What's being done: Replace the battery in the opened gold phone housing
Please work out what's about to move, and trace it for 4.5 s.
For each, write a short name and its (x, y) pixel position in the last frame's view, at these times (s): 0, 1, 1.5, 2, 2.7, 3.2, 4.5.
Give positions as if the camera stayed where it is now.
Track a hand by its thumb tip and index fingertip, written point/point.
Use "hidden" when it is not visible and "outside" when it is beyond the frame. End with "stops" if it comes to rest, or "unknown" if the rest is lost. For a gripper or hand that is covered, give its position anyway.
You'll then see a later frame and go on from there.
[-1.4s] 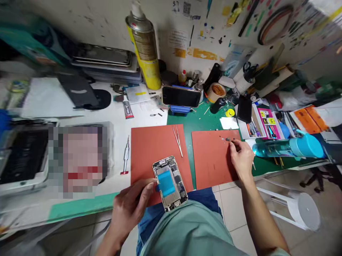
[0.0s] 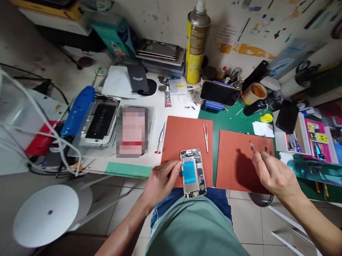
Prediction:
opened gold phone housing: (193, 173) (188, 171) stops
right hand: (254, 159)/(253, 155) (199, 162)/(196, 158) (198, 162)/(196, 156) (205, 154)/(200, 152) (201, 153)/(194, 149) (198, 154)/(193, 150) (197, 147)/(193, 150)

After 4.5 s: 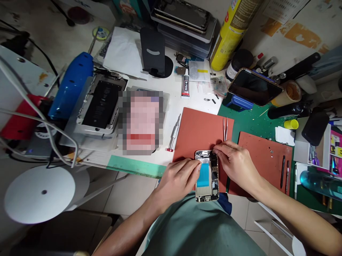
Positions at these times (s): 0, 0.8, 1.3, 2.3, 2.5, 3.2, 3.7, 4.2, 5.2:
opened gold phone housing: (207, 176) (205, 175) (205, 176) (207, 177) (207, 177) (210, 182) (218, 201) (232, 221) (246, 234)
left hand: (198, 166)/(202, 166) (199, 166)/(203, 165) (199, 164)/(201, 163) (199, 164)/(202, 163) (199, 165)/(201, 163) (197, 164)/(199, 163) (202, 174)/(194, 155) (232, 194)/(215, 186) (240, 199)/(225, 199)
right hand: (218, 149)/(211, 151) (219, 147)/(214, 155) (219, 148)/(213, 155) (219, 150)/(214, 154) (220, 149)/(214, 155) (226, 170)/(221, 165) (227, 189)/(215, 183) (236, 208)/(228, 202) (255, 211)/(244, 207)

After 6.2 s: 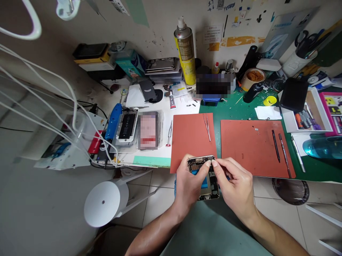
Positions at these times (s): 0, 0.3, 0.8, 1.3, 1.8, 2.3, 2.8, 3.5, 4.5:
opened gold phone housing: (204, 178) (204, 178) (202, 176) (199, 156) (200, 151) stops
metal tweezers: (207, 128) (207, 128) (207, 128) (207, 128) (207, 128) (207, 128) (207, 128) (208, 127) (251, 147)
right hand: (216, 164)/(211, 165) (216, 164)/(211, 166) (212, 162)/(208, 164) (213, 159)/(208, 166) (216, 156)/(211, 159) (290, 151)/(284, 156) (266, 157)/(269, 155) (211, 139)/(214, 140) (263, 148)/(266, 145)

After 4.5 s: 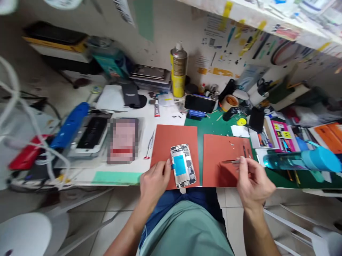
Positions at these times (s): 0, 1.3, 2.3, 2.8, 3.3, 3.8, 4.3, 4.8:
metal tweezers: (232, 162) (250, 144) (204, 150) (195, 146) (192, 143) (191, 142) (203, 145) (208, 143)
left hand: (169, 162)/(167, 169) (169, 163)/(166, 170) (171, 157)/(178, 147) (173, 159)/(181, 151) (175, 160)/(181, 149) (174, 159)/(181, 149) (174, 160)/(182, 148) (170, 157)/(178, 149)
right hand: (241, 162)/(244, 160) (244, 143)/(241, 145) (196, 151)/(198, 150) (188, 147)/(189, 147) (186, 143)/(186, 145) (185, 142)/(186, 145) (194, 146)/(197, 144) (208, 157)/(205, 152)

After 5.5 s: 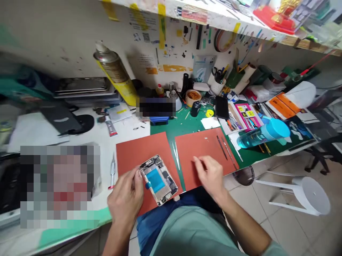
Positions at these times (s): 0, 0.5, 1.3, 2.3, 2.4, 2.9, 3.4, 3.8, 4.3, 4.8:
silver screwdriver with red cap: (113, 171) (117, 166) (197, 188) (218, 139) (217, 138) (213, 141) (175, 168) (172, 170) stops
left hand: (142, 172)/(143, 166) (116, 179)/(111, 183) (202, 193)/(194, 207) (145, 183)/(137, 201) (144, 183)/(136, 202) (144, 183)/(145, 188) (152, 185)/(150, 179) (152, 184)/(152, 181) stops
right hand: (199, 159)/(198, 163) (208, 176)/(207, 171) (198, 194)/(188, 188) (213, 139)/(221, 132) (213, 139)/(220, 133) (209, 141)/(220, 134) (171, 170)/(182, 157) (168, 173)/(179, 161) stops

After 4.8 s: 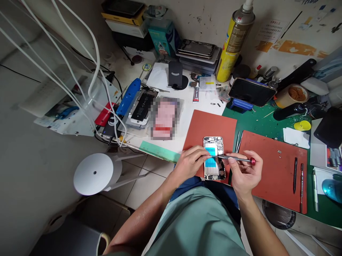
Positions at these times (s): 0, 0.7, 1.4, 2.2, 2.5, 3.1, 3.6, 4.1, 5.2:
silver screwdriver with red cap: (236, 159) (239, 189) (226, 189) (225, 184) (223, 184) (231, 201) (249, 160) (228, 154) (222, 154)
left hand: (209, 156)/(211, 156) (203, 152)/(212, 143) (197, 156)/(214, 145) (196, 155)/(214, 142) (195, 156)/(214, 143) (198, 154)/(215, 143) (199, 155)/(216, 141) (208, 155)/(218, 141) (207, 153)/(215, 142)
right hand: (230, 158)/(244, 153) (243, 187)/(248, 179) (231, 190)/(232, 178) (227, 185)/(227, 176) (221, 189)/(224, 178) (241, 196)/(240, 182) (240, 164)/(261, 157) (225, 163)/(222, 161) (220, 163)/(219, 163)

